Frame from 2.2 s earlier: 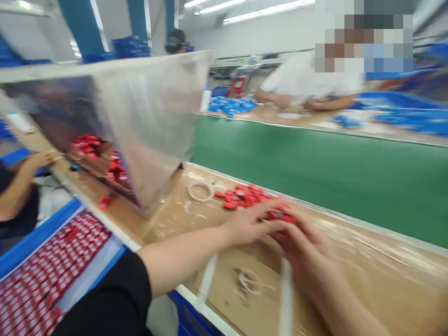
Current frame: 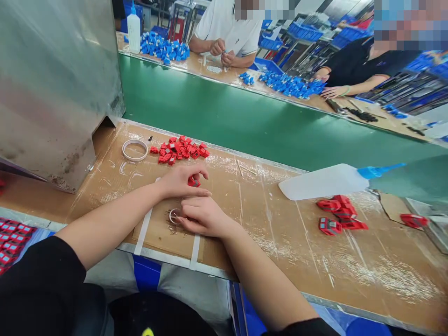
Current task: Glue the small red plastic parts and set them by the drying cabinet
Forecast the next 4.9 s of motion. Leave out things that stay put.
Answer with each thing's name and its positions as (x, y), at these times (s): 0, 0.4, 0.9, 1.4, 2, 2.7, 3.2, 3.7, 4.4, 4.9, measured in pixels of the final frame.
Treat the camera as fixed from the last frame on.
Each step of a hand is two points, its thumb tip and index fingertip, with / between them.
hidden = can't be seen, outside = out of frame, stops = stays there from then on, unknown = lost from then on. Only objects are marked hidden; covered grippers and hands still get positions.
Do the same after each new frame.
thin wooden glue stick: (175, 216) (177, 216) (187, 213) (197, 181) (197, 180) (199, 180) (180, 213) stops
red plastic toy car shell: (194, 180) (192, 177) (192, 177) (193, 181) (192, 181) (192, 181) (187, 174) (184, 168) (187, 167) (187, 161)
left hand: (208, 193)/(206, 179) (196, 184)/(202, 169) (197, 188)/(201, 170) (193, 191)/(203, 171) (194, 190)/(202, 170) (194, 191)/(202, 170) (192, 180)/(194, 160) (192, 174)/(189, 151) (200, 176)/(192, 163) (199, 169)/(194, 153)
right hand: (178, 218)/(191, 223) (179, 213)/(193, 222) (197, 197)/(208, 209) (209, 174)/(210, 188) (208, 173)/(211, 187) (210, 173)/(209, 187) (182, 206)/(192, 211) (202, 170)/(199, 179) (199, 171)/(198, 170) (193, 176)/(193, 174)

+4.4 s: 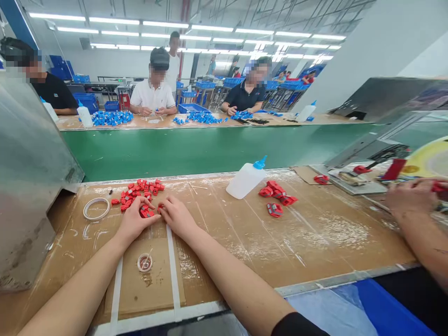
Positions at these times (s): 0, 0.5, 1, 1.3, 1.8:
left hand: (159, 214)/(151, 205) (155, 209)/(150, 196) (163, 221)/(159, 206) (163, 223)/(161, 206) (159, 218)/(160, 199)
right hand: (161, 209)/(160, 208) (158, 215)/(156, 214) (161, 211)/(155, 208) (158, 215)/(151, 214) (159, 213)/(158, 194)

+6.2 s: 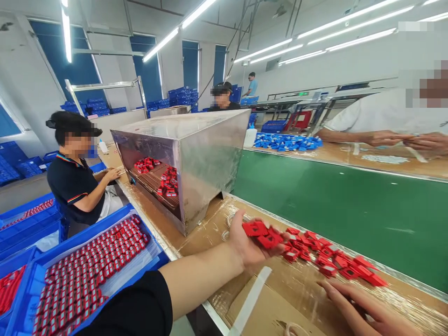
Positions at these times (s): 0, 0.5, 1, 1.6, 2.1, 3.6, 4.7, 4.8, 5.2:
thin wooden glue stick: hidden outside (307, 333) (344, 297) (331, 289) (331, 282) (304, 328) (310, 329) (304, 330)
red plastic toy car shell: (262, 233) (293, 252) (310, 271) (312, 282) (313, 283) (307, 274) (277, 239) (278, 239) (300, 257)
left hand: (238, 206)/(259, 227) (315, 249)/(303, 246) (337, 298)/(323, 279) (322, 299)/(319, 286) (324, 301)/(319, 288) (330, 299)/(316, 278) (281, 246)/(276, 238) (282, 247)/(278, 239) (335, 281)/(309, 258)

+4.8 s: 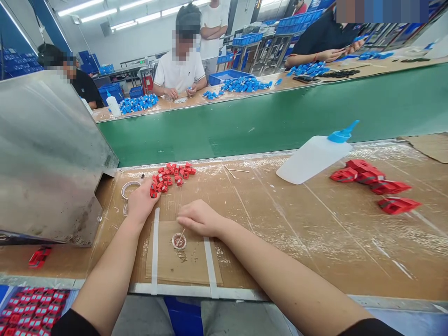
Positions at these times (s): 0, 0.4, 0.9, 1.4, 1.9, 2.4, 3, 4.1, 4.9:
red plastic toy car shell: (155, 189) (162, 196) (167, 200) (167, 198) (170, 202) (173, 205) (171, 201) (170, 204) (326, 201)
left hand: (159, 193)/(155, 189) (177, 197)/(166, 192) (178, 201)/(176, 189) (181, 202)/(173, 195) (178, 208)/(175, 200) (190, 222)/(180, 201) (180, 203)/(178, 202) (171, 194)/(177, 182) (181, 208)/(178, 184)
right hand: (176, 219)/(191, 226) (179, 193)/(173, 190) (175, 199)/(175, 196) (178, 194)/(177, 192) (175, 203)/(169, 201) (176, 206)/(172, 185) (175, 202)/(168, 193) (169, 209)/(164, 196) (235, 194)/(235, 185)

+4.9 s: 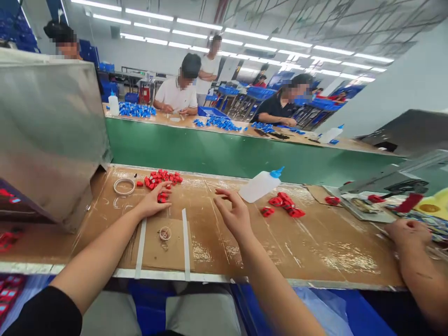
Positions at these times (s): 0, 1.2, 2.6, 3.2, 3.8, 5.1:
thin wooden glue stick: (166, 232) (175, 224) (172, 202) (173, 204) (171, 204) (167, 235)
red plastic toy car shell: (163, 196) (165, 202) (166, 204) (167, 206) (167, 206) (166, 200)
left hand: (171, 206)/(170, 186) (175, 210)/(171, 200) (175, 214)/(171, 206) (175, 215)/(171, 206) (175, 215)/(171, 206) (176, 207)/(172, 197)
right hand: (216, 199)/(215, 193) (176, 213)/(187, 222) (178, 198)/(181, 211) (177, 199)/(182, 212) (176, 200)/(181, 212) (175, 198)/(172, 207)

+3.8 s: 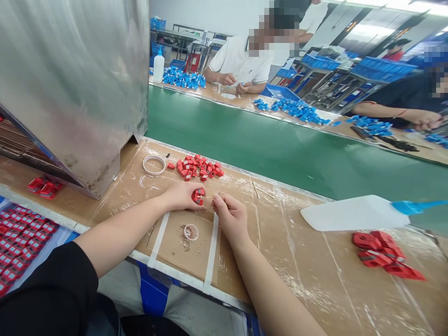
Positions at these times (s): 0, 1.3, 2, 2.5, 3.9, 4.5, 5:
thin wooden glue stick: (206, 197) (193, 232) stops
red plastic toy car shell: (198, 196) (201, 191) (201, 194) (201, 195) (207, 189) (212, 198) (212, 198)
left hand: (206, 210)/(203, 197) (213, 204)/(211, 189) (210, 206)/(208, 191) (211, 209)/(212, 188) (215, 202)/(221, 187) (212, 203)/(215, 192) (199, 206)/(209, 194)
right hand: (215, 195)/(216, 210) (216, 192)/(205, 200) (210, 198)/(206, 192) (212, 197)/(207, 192) (213, 198)/(216, 176) (208, 203)/(202, 190) unknown

